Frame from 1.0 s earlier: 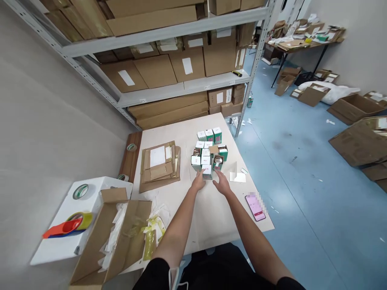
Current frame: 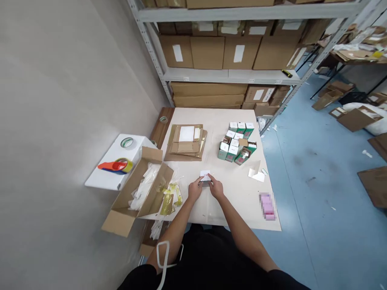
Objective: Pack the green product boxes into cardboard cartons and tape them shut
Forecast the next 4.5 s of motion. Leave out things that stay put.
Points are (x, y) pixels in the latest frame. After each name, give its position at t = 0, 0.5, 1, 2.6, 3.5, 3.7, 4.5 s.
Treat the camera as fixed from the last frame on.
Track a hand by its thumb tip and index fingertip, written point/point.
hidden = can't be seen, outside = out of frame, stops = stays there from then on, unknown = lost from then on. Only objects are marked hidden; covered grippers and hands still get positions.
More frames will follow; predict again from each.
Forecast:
green product box with white top: (206, 178) (197, 185) (198, 187) (198, 187) (196, 188) (198, 190) (196, 195)
cream tumbler with shiny lid: hidden hidden hidden (200, 185) (199, 186) (198, 186) (185, 184)
left hand: (202, 183)/(204, 176) (196, 188)/(199, 182) (199, 190)/(199, 185) (196, 185)/(199, 178) unknown
right hand: (210, 182)/(208, 174) (204, 194)/(203, 182) (203, 196)/(209, 181) (207, 185)/(207, 183) (198, 190)/(202, 183) (198, 189)/(202, 181) (185, 167)/(192, 151)

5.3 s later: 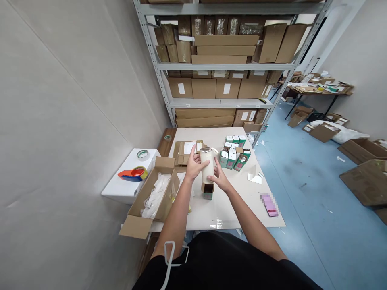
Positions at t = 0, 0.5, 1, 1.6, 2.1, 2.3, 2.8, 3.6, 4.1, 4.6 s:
cream tumbler with shiny lid: (207, 167) (204, 168) (204, 166) (203, 166) (202, 172) (206, 177) (208, 183) (209, 188) hidden hidden
left hand: (209, 160)/(193, 144) (207, 161)/(190, 147) (206, 162)/(189, 149) (204, 162)/(193, 148) (202, 172)/(206, 162) (205, 177)/(209, 168) (208, 187)/(213, 181) (207, 188)/(205, 182) (207, 193)/(208, 187) (206, 193)/(208, 187)
right hand: (206, 177)/(214, 157) (203, 179)/(213, 158) (201, 177)/(215, 158) (202, 178)/(214, 159) (212, 184)/(213, 177) (214, 191)/(212, 186) (214, 192)/(211, 187) (214, 196)/(212, 185) (214, 197)/(214, 187) (215, 199)/(211, 188)

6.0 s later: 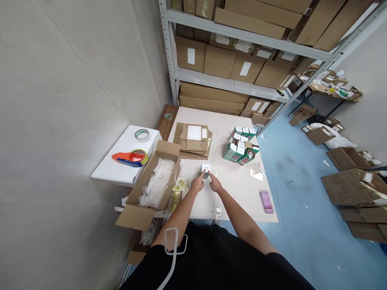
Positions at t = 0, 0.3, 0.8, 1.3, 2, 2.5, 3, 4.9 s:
orange and blue tape dispenser: (131, 158) (131, 158) (131, 158) (136, 162) (233, 176) (251, 199) stops
left hand: (203, 182)/(205, 170) (200, 175)/(198, 164) (137, 181)/(133, 174) (113, 202)/(108, 197) (212, 166)/(209, 159) (231, 177)/(227, 171) (212, 165)/(209, 161) (186, 142)/(187, 142)
right hand: (212, 184)/(208, 171) (208, 180)/(206, 171) (154, 174)/(150, 164) (143, 169)/(140, 166) (233, 184)/(232, 182) (248, 201)/(248, 200) (228, 169)/(226, 164) (204, 147)/(205, 146)

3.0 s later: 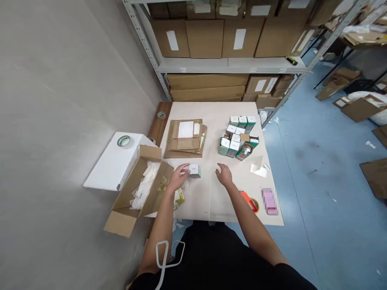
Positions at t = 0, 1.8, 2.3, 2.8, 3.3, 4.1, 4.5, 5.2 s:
small cardboard carton with white label: (186, 134) (186, 135) (190, 126) (202, 132) (220, 172) (217, 192) (221, 190) (214, 194)
left hand: (190, 171)/(190, 165) (174, 143)/(176, 142) (175, 135)/(176, 130) unknown
right hand: (217, 171)/(216, 165) (195, 146)/(197, 144) (196, 140)/(196, 141) (209, 149)/(209, 147) (226, 195)/(222, 192) (220, 216)/(220, 201) (237, 208)/(233, 204) (224, 204)/(229, 188)

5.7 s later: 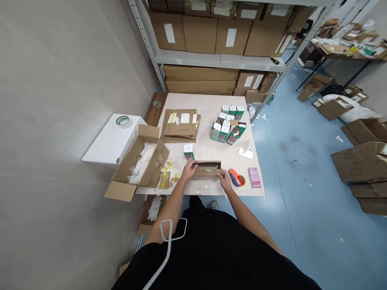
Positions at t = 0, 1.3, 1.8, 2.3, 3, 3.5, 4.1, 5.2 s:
orange and blue tape dispenser: (236, 178) (236, 177) (241, 177) (227, 169) (218, 174) (217, 175) (224, 173) (217, 171)
small cardboard carton with white label: (207, 170) (207, 169) (215, 171) (213, 171) stops
left hand: (197, 166)/(198, 162) (196, 166)/(187, 158) (204, 169)/(197, 161) (206, 168)/(198, 161) (205, 174)/(206, 168) (203, 170)/(203, 170) (196, 167)/(194, 167) (198, 169)/(195, 168)
right hand: (218, 173)/(218, 171) (233, 182)/(233, 180) (238, 179)/(240, 180) (226, 175)/(227, 174) (217, 179)/(221, 180) (218, 179)/(219, 176) (225, 173)/(227, 173) (217, 171)/(221, 171)

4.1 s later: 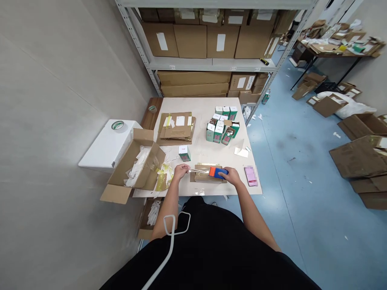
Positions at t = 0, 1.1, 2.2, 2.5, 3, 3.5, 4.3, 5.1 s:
orange and blue tape dispenser: (218, 172) (211, 171) (215, 172) (216, 172) (221, 172) (232, 172) (233, 174) (238, 176)
left hand: (190, 167)/(189, 168) (194, 170)/(191, 169) (202, 182)/(202, 164) (202, 181)/(202, 164) (202, 181)/(202, 164) (202, 180)/(203, 163) (203, 180)/(202, 164) (205, 178)/(202, 163)
right hand: (219, 172)/(222, 172) (211, 171)/(215, 170) (215, 172)/(219, 171) (216, 172)/(220, 171) (222, 172)/(225, 171) (234, 173)/(238, 173) (233, 174)/(237, 173) (226, 174)/(227, 174)

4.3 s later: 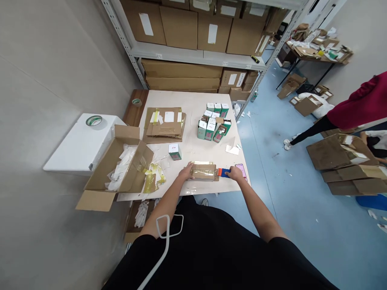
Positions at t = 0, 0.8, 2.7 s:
left hand: (195, 180)/(194, 163) (197, 177)/(193, 162) (190, 167)/(183, 159)
right hand: (226, 173)/(229, 171) (219, 172)/(219, 173) (212, 166)/(217, 163)

